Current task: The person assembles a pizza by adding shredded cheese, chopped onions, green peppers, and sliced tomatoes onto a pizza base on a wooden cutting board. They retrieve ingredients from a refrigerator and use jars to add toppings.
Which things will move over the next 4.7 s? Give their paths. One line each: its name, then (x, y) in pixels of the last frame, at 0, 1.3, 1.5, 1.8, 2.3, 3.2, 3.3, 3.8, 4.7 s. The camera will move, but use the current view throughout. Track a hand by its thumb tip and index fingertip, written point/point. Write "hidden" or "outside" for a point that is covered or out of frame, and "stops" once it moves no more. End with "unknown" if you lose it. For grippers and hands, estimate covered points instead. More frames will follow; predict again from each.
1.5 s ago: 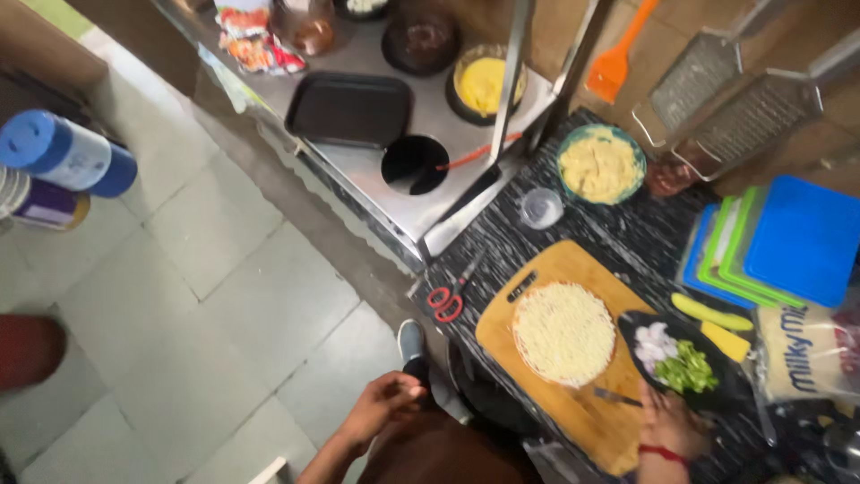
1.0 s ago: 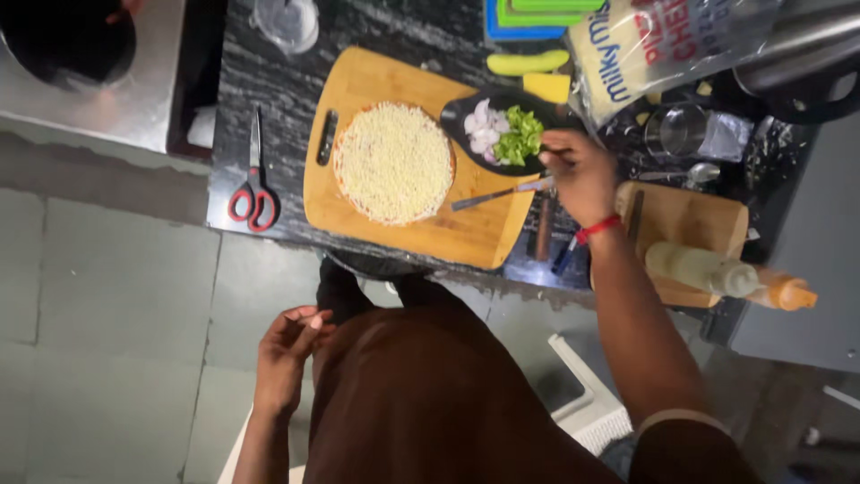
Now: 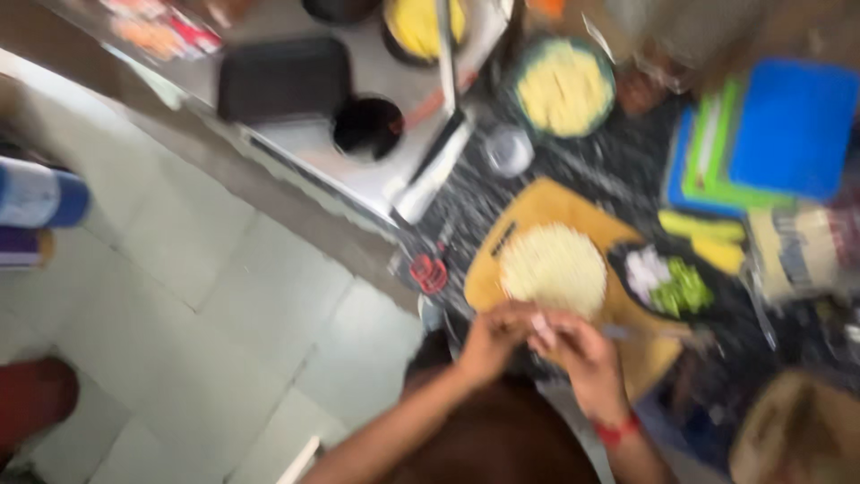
thin red onion sliver: (540, 325) (523, 334) (522, 328) (510, 339) (501, 339) (503, 319) (506, 321) (496, 317) (496, 294)
pale onion piece: (540, 325) (529, 330) (526, 325) (510, 330) (495, 323) (502, 312) (506, 314) (492, 297) (488, 290)
left hand: (536, 322)/(544, 317) (521, 335)/(526, 332) (519, 331)/(524, 328) (484, 326)/(503, 328) (486, 327)/(494, 322) (494, 317)/(499, 312) (498, 318)/(503, 310) (481, 304)/(489, 299) (474, 292)/(483, 285)
right hand: (552, 333)/(545, 319) (531, 340)/(542, 335) (535, 337)/(537, 318) (538, 350)/(532, 341) (507, 334)/(505, 326) (505, 320)/(508, 302) (505, 322)/(509, 302) (502, 315)/(504, 307) (489, 291)/(490, 283)

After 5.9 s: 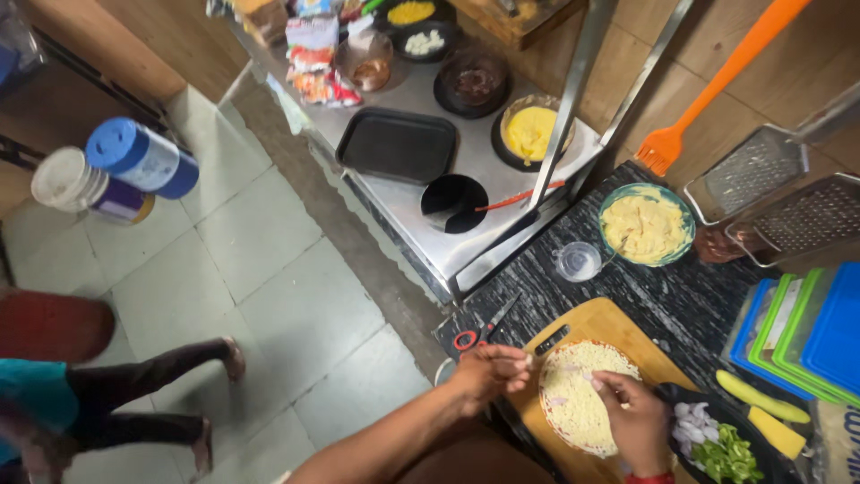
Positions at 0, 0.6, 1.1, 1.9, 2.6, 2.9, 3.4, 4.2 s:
small red onion piece: hidden hidden (663, 376) (614, 356) (600, 364) stops
pale onion piece: (529, 359) (418, 385) (456, 412) (535, 407) (570, 418) (559, 414) (553, 424) (537, 405)
left hand: (519, 361)/(524, 356) (413, 391)/(417, 380) (444, 414)/(452, 410) (520, 408)/(526, 405) (554, 415)/(560, 414) (542, 411)/(548, 410) (540, 419)/(545, 418) (526, 399)/(527, 396)
right hand: (590, 387)/(592, 374) (494, 210)/(486, 169) (668, 375)/(664, 366) (609, 347)/(626, 320) (576, 434)/(582, 428) (566, 424)/(575, 426) (553, 432)/(561, 432) (608, 430)/(619, 434)

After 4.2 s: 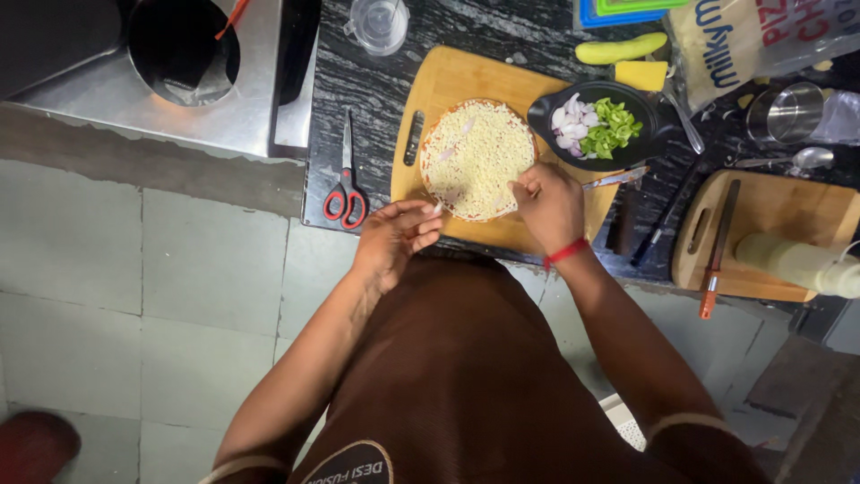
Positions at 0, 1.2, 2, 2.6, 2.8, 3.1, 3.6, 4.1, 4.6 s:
pale onion piece: (438, 207) (493, 160) hidden hidden hidden hidden hidden hidden hidden
pink onion piece: hidden (574, 140) (534, 140) (467, 206) (469, 217) (477, 214) (493, 233) (504, 155) (503, 156)
pink onion piece: hidden hidden (533, 140) (467, 206) (469, 216) (475, 215) (438, 214) (422, 223) (451, 243)
left hand: (425, 210)/(426, 205) (488, 155)/(483, 153) (446, 187)/(454, 177) (464, 216)/(468, 210) (464, 224)/(470, 216) (472, 224)/(476, 217) (434, 230)/(440, 218) (417, 233)/(422, 229) (446, 247)/(453, 240)
right hand: (505, 182)/(515, 179) (559, 147)/(561, 145) (539, 143)/(532, 122) (480, 212)/(472, 195) (478, 220)/(472, 207) (489, 222)/(486, 213) (496, 226)/(496, 219) (508, 142)/(515, 126) (460, 241)/(461, 229)

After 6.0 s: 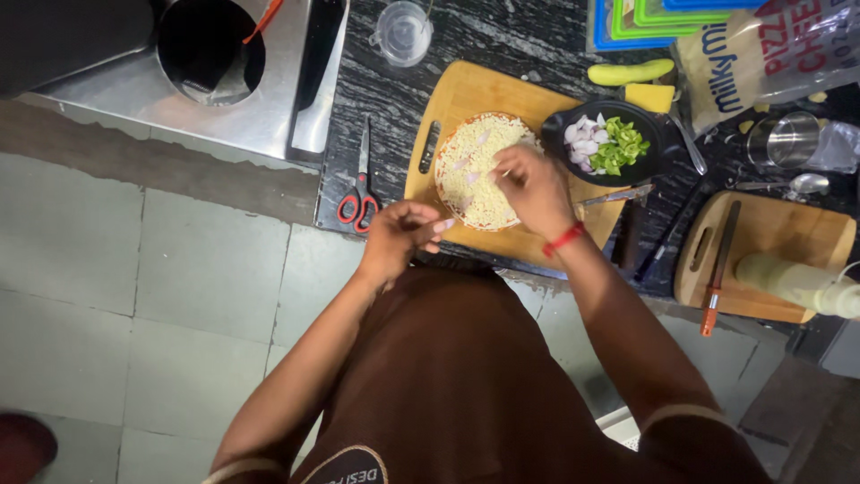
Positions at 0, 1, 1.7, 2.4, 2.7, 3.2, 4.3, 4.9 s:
red onion chunk: hidden (613, 134) (472, 245) (465, 250) (465, 245) (429, 219) hidden (499, 159)
handful of chopped green pepper: (623, 142) (623, 142) (623, 142) (623, 142) (623, 142) (623, 142) (623, 142) (666, 140)
left hand: (443, 224)/(438, 216) (373, 244)/(359, 236) (461, 253)/(470, 243) (463, 261)/(470, 264) (465, 256)/(471, 260) (430, 228)/(440, 229) (562, 166)/(562, 168) (523, 196)/(542, 208)
right hand: (488, 177)/(489, 161) (608, 133)/(605, 113) (486, 249)/(480, 230) (473, 259)/(477, 251) (474, 254)/(479, 246) (516, 176)/(500, 175) (642, 166)/(635, 138) (629, 141)/(632, 130)

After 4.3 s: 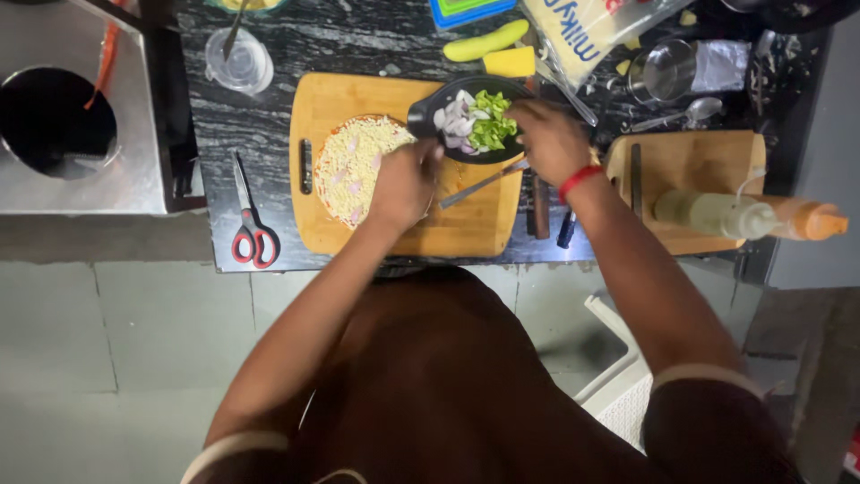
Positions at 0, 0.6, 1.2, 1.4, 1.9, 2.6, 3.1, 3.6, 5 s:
handful of chopped green pepper: (493, 118) (522, 100) (387, 230) (370, 237) (375, 268) (339, 263) (370, 270) (340, 257) (332, 272)
left hand: (436, 150)/(439, 152) (409, 190)/(438, 195) (384, 197)/(412, 199) (368, 209)/(396, 211) (390, 252)/(397, 248) (337, 239)/(366, 237) (374, 252)/(389, 242) (329, 225)/(368, 229) (336, 255)/(354, 238)
right hand: (518, 131)/(500, 104) (498, 109)/(498, 96) (416, 218)/(393, 200) (399, 218)/(385, 202) (395, 262)/(383, 243) (385, 189)/(389, 190) (394, 242)/(385, 233) (395, 203)/(385, 197) (352, 259)/(341, 253)

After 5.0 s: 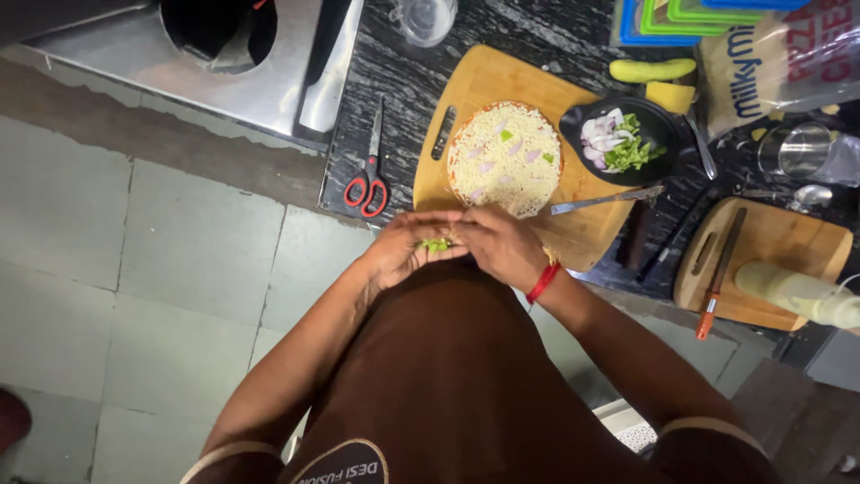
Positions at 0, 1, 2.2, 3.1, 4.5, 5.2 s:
handful of chopped green pepper: (437, 243) (435, 240) (447, 230) (448, 224) (438, 233) hidden
left hand: (444, 229)/(461, 217) (433, 199)/(466, 218) (446, 192)/(484, 205) (430, 185)/(480, 198) (424, 190)/(471, 206) (448, 210)/(454, 208)
right hand: (465, 236)/(457, 228) (470, 237)/(450, 224) (465, 246)/(469, 230) (453, 237)/(456, 226) (461, 227)/(456, 217) (460, 222)/(460, 206)

